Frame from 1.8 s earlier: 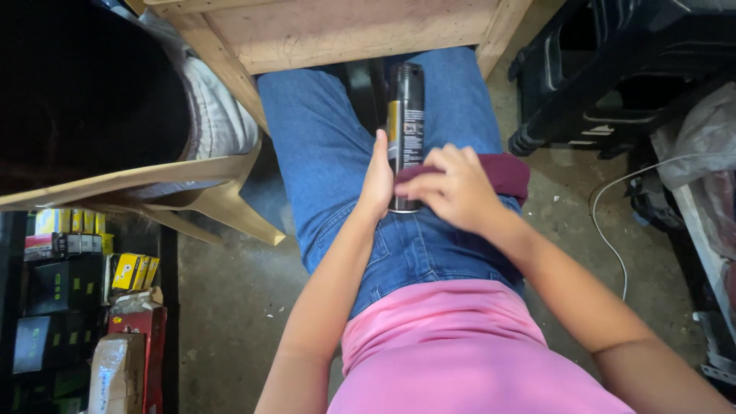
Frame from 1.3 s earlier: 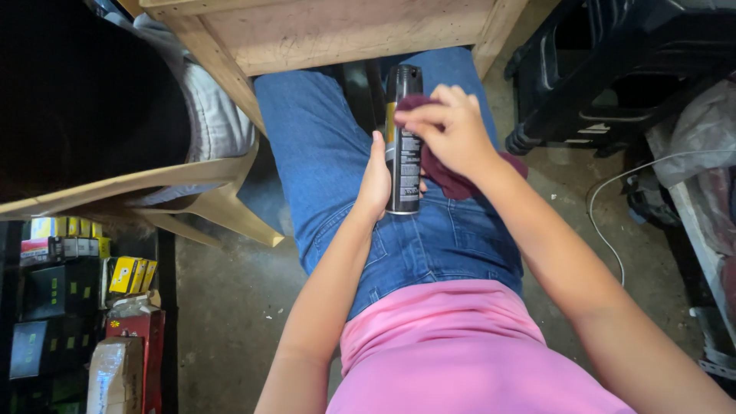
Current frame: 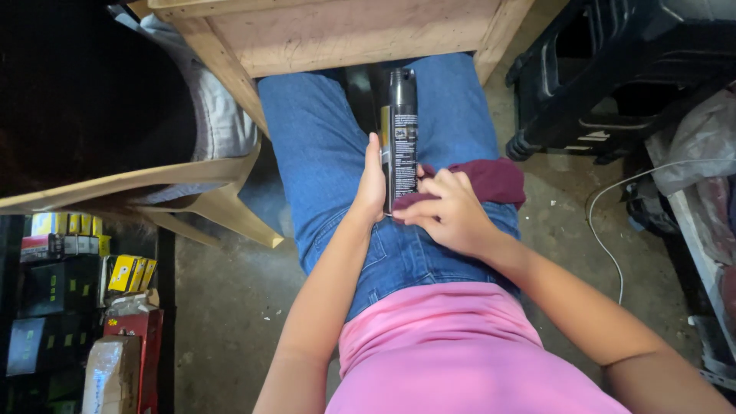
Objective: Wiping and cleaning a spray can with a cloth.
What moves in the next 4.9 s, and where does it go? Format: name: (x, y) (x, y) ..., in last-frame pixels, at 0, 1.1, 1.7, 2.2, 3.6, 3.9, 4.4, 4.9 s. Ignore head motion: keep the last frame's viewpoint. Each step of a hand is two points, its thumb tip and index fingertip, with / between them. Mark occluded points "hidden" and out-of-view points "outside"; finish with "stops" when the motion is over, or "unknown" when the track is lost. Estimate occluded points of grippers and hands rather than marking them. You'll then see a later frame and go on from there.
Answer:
maroon cloth: (483, 182) (489, 183) (505, 179) (497, 181) (506, 179) (451, 178) (502, 191) (446, 178)
left hand: (372, 124)/(411, 147) (357, 134)/(410, 143) (392, 133)/(424, 154) (385, 129)/(418, 140) (386, 130)/(417, 146) (376, 135)/(421, 159) (375, 129)/(422, 144) (389, 130)/(422, 149)
right hand: (401, 221)/(400, 217) (414, 219)/(409, 216) (416, 164)/(411, 161) (407, 188)/(407, 189) (416, 166)/(411, 167) (418, 136)/(412, 125) (427, 221)/(419, 217) (420, 145)/(408, 132)

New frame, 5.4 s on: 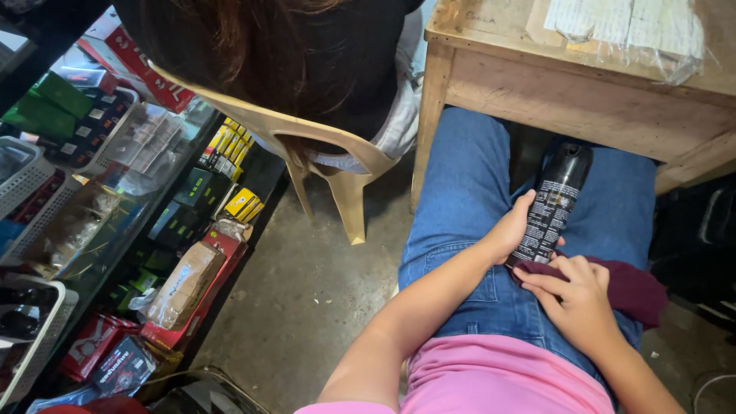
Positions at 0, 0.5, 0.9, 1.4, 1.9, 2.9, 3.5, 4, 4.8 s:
black and yellow spray can: (551, 208) (555, 216) (549, 212) (540, 212) (541, 219) (540, 223) (544, 224) (552, 220) (555, 216)
maroon cloth: (621, 285) (585, 260) (636, 273) (625, 289) (577, 261) (580, 257) (591, 253) (585, 257) (588, 250)
left hand: (531, 192)/(559, 219) (539, 197)/(560, 226) (535, 194)/(558, 220) (532, 187)/(554, 218) (533, 203)/(548, 216) (527, 201)/(544, 230) (532, 200)/(550, 234) (556, 200)/(567, 223) (538, 197)/(561, 219)
right hand: (533, 293)/(520, 273) (572, 213)/(566, 198) (561, 229)/(552, 211) (522, 277)/(512, 267) (565, 206)/(562, 198) (565, 199)/(560, 185) (588, 183)/(585, 169) (578, 202)/(570, 194) (583, 194)/(575, 180)

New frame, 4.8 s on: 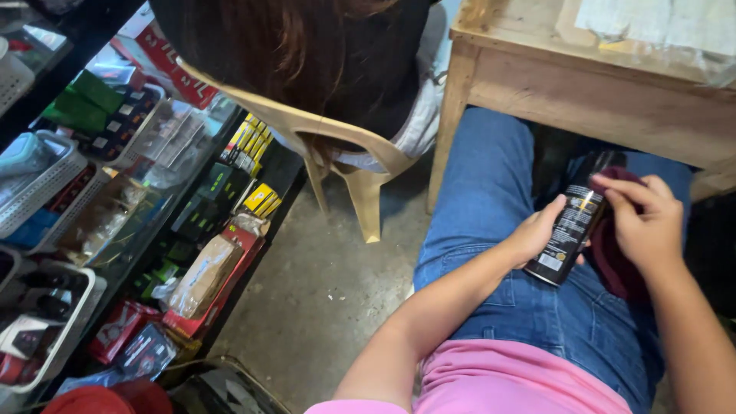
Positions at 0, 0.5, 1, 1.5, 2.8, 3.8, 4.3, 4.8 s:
black and yellow spray can: (577, 217) (575, 215) (573, 215) (580, 222) (563, 220) (559, 221) (552, 223) (553, 219)
maroon cloth: (612, 253) (599, 252) (610, 246) (669, 287) (648, 291) (597, 261) (648, 294) (636, 298)
left hand: (561, 197)/(584, 220) (561, 196)/(584, 224) (561, 195)/(584, 222) (564, 202)/(582, 229) (562, 201)/(572, 219) (546, 196)/(563, 232) (541, 198)/(558, 230) (544, 197)/(563, 220)
right hand: (609, 195)/(602, 180) (602, 213)/(595, 194) (614, 185)/(607, 168) (591, 236)/(582, 221) (568, 235)/(564, 220) (592, 193)/(589, 178) (566, 228)/(558, 215) (534, 278)/(526, 270)

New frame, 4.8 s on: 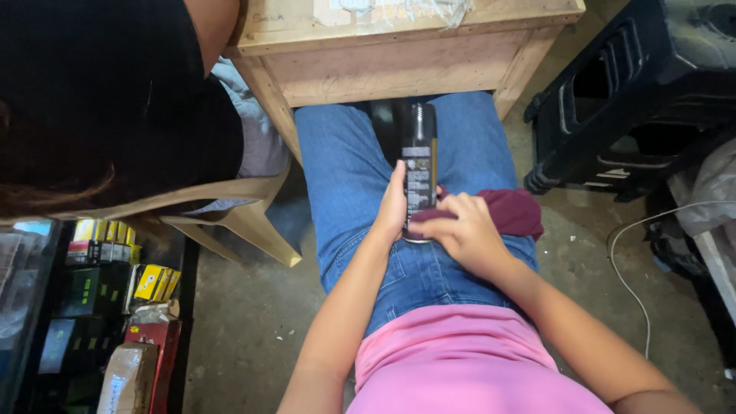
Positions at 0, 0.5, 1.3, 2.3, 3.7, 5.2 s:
maroon cloth: (501, 210) (460, 206) (464, 203) (462, 204) (520, 205) (516, 205)
left hand: (403, 158)/(429, 169) (407, 163)/(432, 179) (410, 163)/(440, 184) (403, 160)/(436, 183) (413, 152)/(431, 162) (414, 153)/(423, 152)
right hand: (426, 234)/(416, 230) (432, 163)/(425, 148) (445, 156)/(437, 149) (428, 147)/(424, 139) (436, 201)/(427, 193) (440, 198)/(424, 186)

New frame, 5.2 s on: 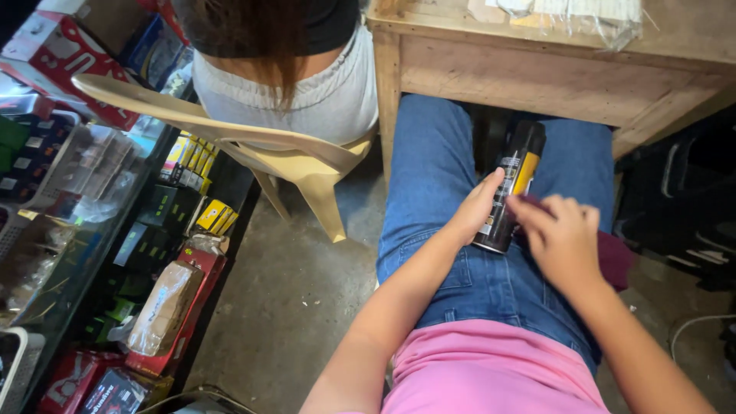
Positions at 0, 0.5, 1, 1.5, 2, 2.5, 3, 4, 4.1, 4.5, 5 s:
black and yellow spray can: (511, 186) (503, 184) (518, 197) (497, 182) (507, 189) (496, 179) (490, 181) (500, 183) (498, 182) (497, 182) (503, 181)
maroon cloth: (605, 253) (590, 256) (544, 236) (571, 243) (535, 223) (592, 257) (588, 258) stops
left hand: (515, 167)/(518, 170) (490, 165)/(502, 174) (507, 180)/(527, 185) (493, 166)/(497, 169) (496, 176)/(507, 169) (477, 169)/(489, 167) (476, 164)/(491, 175) (483, 173)/(496, 164) (482, 174)/(495, 165) (479, 169)/(510, 181) (500, 168)/(516, 175)
right hand: (520, 221)/(509, 203) (498, 255)/(488, 241) (537, 178)/(531, 148) (502, 251)/(512, 224) (517, 187)/(542, 141) (502, 232)/(507, 201) (503, 239)/(510, 217) (491, 250)/(490, 217) (491, 251)/(487, 216) (489, 251)/(488, 215) (487, 249)/(499, 217)

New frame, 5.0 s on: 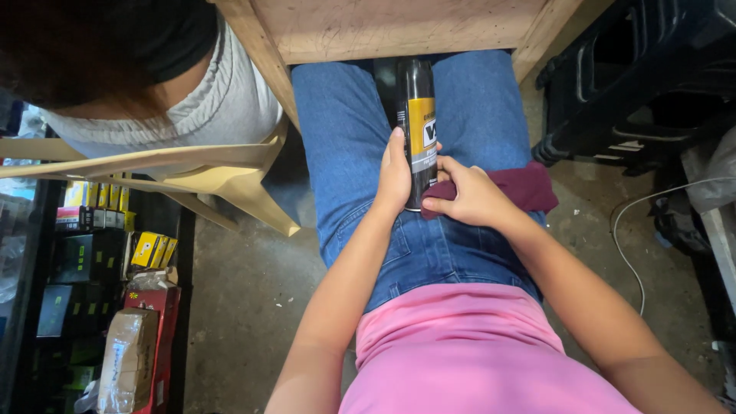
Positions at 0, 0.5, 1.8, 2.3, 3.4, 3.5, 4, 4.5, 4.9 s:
left hand: (409, 124)/(431, 124) (388, 132)/(417, 131) (388, 127)/(425, 137) (400, 122)/(419, 127) (389, 135)/(420, 137) (390, 136)/(421, 138) (403, 129)/(412, 126) (393, 127)/(400, 125) (391, 128)/(400, 128)
right hand: (425, 208)/(429, 171) (427, 175)/(426, 167) (425, 212)/(423, 176) (427, 212)/(427, 176) (424, 210)/(431, 173) (424, 211)/(431, 173) (426, 210)/(437, 172) (419, 208)/(432, 171) (418, 207)/(437, 168)

